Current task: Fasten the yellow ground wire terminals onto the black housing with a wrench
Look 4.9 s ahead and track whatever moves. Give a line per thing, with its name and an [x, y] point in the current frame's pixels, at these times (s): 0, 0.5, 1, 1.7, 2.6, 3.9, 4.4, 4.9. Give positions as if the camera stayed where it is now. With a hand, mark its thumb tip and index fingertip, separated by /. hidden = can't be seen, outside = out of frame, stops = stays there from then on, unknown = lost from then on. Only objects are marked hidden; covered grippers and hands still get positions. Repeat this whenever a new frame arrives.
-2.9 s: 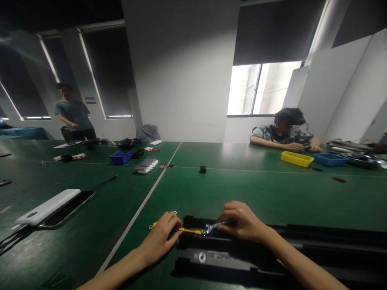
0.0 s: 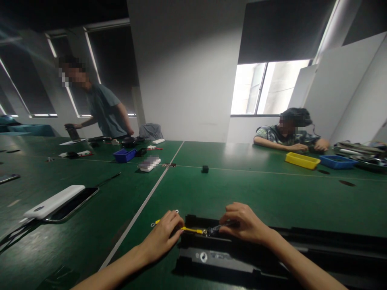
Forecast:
small silver wrench: [220, 226] [220, 226] [222, 227] [221, 220] [213, 214] stops
right hand: [220, 229]/[222, 227] [220, 230]/[222, 227] [221, 230]/[223, 227] [220, 217]/[224, 221] [209, 211]/[214, 212] stops

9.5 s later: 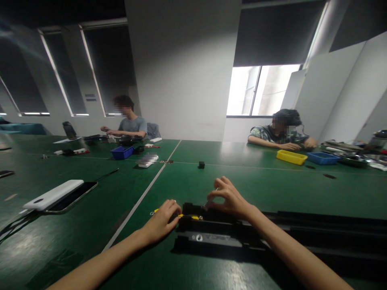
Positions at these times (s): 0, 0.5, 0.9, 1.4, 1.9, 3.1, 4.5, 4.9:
small silver wrench: [210, 203] [207, 200] [205, 200] [202, 201] [209, 196] stops
right hand: [208, 207]/[209, 202] [205, 205]/[208, 209] [207, 200]/[190, 185] [195, 198]/[189, 191] [199, 192]/[204, 208] [200, 189]/[202, 207] stops

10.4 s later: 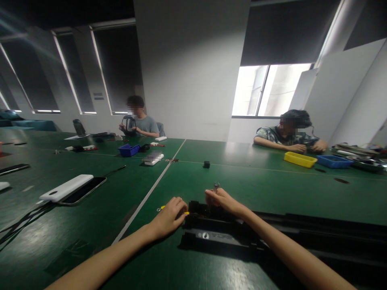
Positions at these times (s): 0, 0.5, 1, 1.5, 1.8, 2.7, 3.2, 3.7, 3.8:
small silver wrench: [213, 197] [219, 194] [222, 197] [217, 194] [215, 196] stops
right hand: [206, 190]/[209, 208] [212, 188]/[214, 202] [220, 195]/[215, 199] [213, 190]/[213, 198] [212, 193]/[211, 200] [211, 196]/[211, 202] stops

